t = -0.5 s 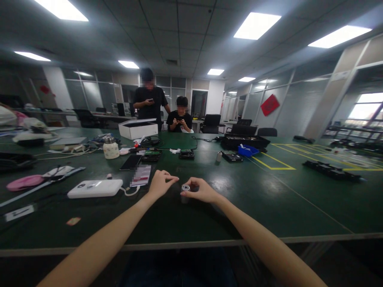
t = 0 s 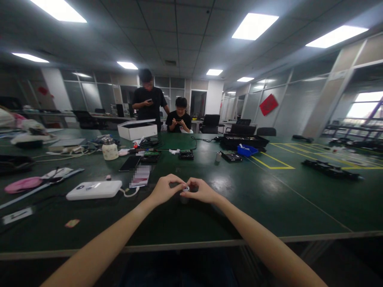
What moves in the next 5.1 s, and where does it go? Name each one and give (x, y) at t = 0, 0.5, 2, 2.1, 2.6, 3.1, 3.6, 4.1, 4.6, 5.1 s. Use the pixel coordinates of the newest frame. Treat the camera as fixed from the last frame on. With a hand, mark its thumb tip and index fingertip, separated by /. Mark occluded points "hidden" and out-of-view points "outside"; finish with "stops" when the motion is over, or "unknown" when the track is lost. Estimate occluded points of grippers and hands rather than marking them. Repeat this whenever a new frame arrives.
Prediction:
left hand: (185, 183)/(185, 184) (186, 185)/(186, 184) (170, 181)/(176, 174) (172, 181)/(178, 176) (183, 180)/(183, 179) (188, 186)/(188, 185) (178, 180)/(179, 181) (186, 184)/(186, 186) (172, 171)/(168, 183) (171, 176)/(167, 185)
right hand: (182, 196)/(186, 190) (183, 196)/(186, 191) (194, 176)/(193, 176) (188, 179)/(185, 179) (184, 187)/(184, 188) (185, 194)/(185, 190) (185, 195)/(186, 189) (185, 193)/(185, 187) (194, 174)/(193, 174) (186, 182)/(183, 183)

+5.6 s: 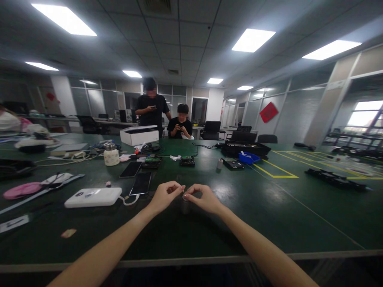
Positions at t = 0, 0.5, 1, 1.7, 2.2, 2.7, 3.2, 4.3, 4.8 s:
left hand: (184, 187)/(182, 193) (187, 194)/(188, 195) (179, 190)/(179, 190) (187, 192)/(188, 193) (189, 195)/(189, 195) (181, 183)/(182, 184) (178, 185)/(179, 187) (187, 192)/(187, 189) (188, 196)/(190, 197)
right hand: (185, 195)/(186, 197) (186, 201)/(184, 197) (185, 202)/(183, 197) (186, 202)/(185, 201) (186, 202)/(185, 198) (192, 184)/(190, 184) (194, 185)/(192, 185) (185, 199)/(185, 195) (186, 200)/(184, 194)

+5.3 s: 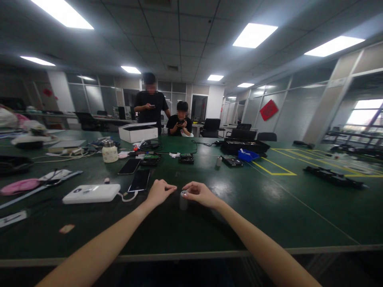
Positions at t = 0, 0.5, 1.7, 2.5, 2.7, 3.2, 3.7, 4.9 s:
left hand: (176, 186)/(177, 186) (186, 189)/(186, 190) (172, 184)/(171, 193) (173, 186)/(170, 194) (175, 187)/(177, 194) (185, 189)/(185, 190) (187, 193)/(187, 192) (183, 189)/(184, 188)

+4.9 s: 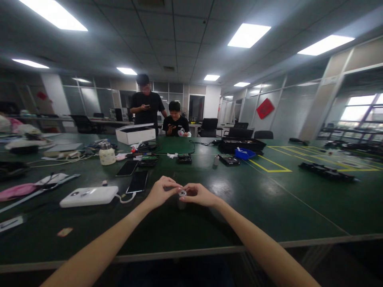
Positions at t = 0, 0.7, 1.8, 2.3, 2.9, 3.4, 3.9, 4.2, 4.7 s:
left hand: (181, 189)/(182, 187) (180, 184)/(181, 186) (175, 181)/(178, 184) (165, 172)/(162, 159) (173, 181)/(174, 170) (176, 182)/(178, 177) (185, 192)/(185, 190) (179, 182)/(179, 182) (180, 185)/(181, 185)
right hand: (182, 201)/(179, 194) (181, 190)/(180, 187) (191, 181)/(190, 181) (182, 187)/(181, 188) (182, 187)/(181, 189) (181, 191)/(182, 192) (181, 200)/(182, 193) stops

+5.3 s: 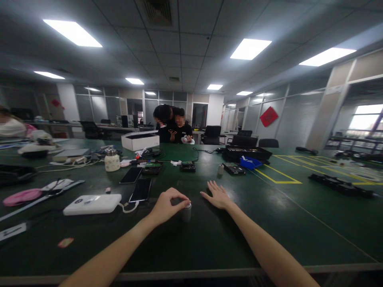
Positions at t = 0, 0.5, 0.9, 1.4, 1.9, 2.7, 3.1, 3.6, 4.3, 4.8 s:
left hand: (189, 201)/(189, 200) (189, 202)/(192, 199) (179, 187)/(180, 184) (179, 188)/(180, 185) (181, 190)/(181, 188) (189, 199)/(189, 196) (185, 191)/(186, 192) (181, 191)/(182, 193) (189, 200)/(190, 201) (176, 189)/(179, 191)
right hand: (203, 190)/(209, 181) (206, 185)/(208, 179) (186, 200)/(185, 201) (189, 193)/(188, 194) (195, 190)/(193, 191) (191, 195)/(187, 193) (208, 196)/(204, 194) (206, 199)/(205, 196) (197, 189)/(192, 191) (185, 204)/(185, 203)

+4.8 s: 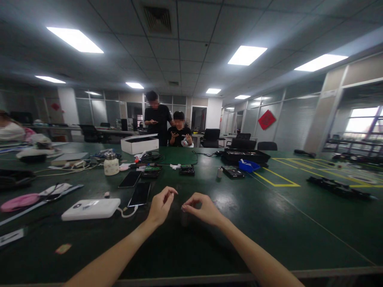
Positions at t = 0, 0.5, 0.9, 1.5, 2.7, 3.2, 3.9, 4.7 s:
left hand: (175, 194)/(178, 195) (171, 196)/(171, 204) (173, 197)/(177, 202) (183, 200)/(185, 199) (178, 201)/(177, 200) (187, 204)/(186, 203) (185, 204)/(187, 202) (174, 194)/(179, 195)
right hand: (184, 208)/(184, 208) (199, 200)/(198, 199) (185, 208)/(183, 207) (184, 208)/(184, 210) (183, 217)/(180, 208) (184, 217)/(181, 208) (183, 214)/(181, 207) (192, 192)/(190, 191)

